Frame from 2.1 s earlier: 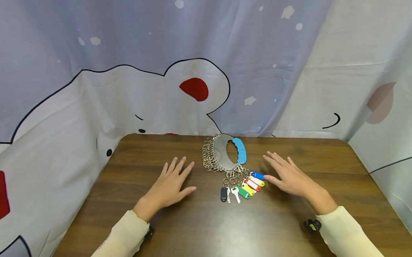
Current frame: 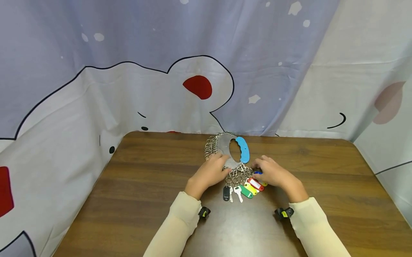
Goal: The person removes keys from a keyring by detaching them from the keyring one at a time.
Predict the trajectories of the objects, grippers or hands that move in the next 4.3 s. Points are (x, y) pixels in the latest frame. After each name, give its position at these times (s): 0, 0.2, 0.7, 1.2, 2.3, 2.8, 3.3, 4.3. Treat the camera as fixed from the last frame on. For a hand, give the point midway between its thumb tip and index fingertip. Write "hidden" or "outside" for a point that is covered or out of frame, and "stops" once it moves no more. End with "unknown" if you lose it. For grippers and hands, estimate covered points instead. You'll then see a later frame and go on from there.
left hand: (228, 162) (230, 162) (242, 162) (247, 163) (247, 166) (246, 163) (245, 159) (243, 162)
right hand: (249, 171) (250, 171) (251, 171) (252, 169) (251, 165) (251, 164) (249, 163) (248, 161)

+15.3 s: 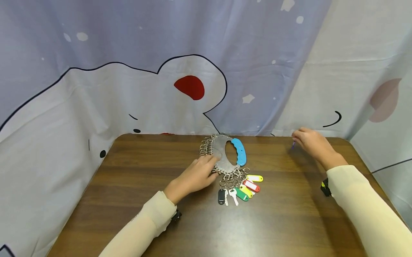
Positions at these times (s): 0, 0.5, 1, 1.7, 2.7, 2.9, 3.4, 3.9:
left hand: (217, 164) (217, 167) (225, 175) (224, 167) (230, 165) (231, 165) (235, 168) (241, 171)
right hand: (288, 139) (279, 141) (274, 145) (256, 155) (244, 174) (243, 174) (243, 169) (243, 166)

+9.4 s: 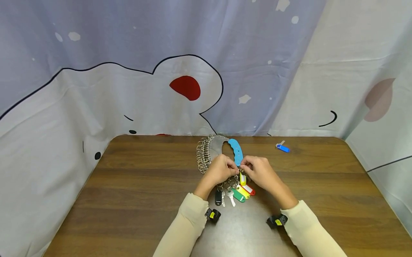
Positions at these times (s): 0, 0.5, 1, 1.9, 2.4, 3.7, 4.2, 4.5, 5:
key with yellow tag: (243, 179) (243, 178) (244, 178) (248, 167) (249, 163) hidden (300, 153) (296, 156) (285, 155)
left hand: (235, 171) (236, 170) (235, 169) (238, 173) (234, 166) (215, 164) (211, 168) (210, 170) (214, 175)
right hand: (238, 166) (238, 166) (237, 166) (244, 159) (249, 156) unknown

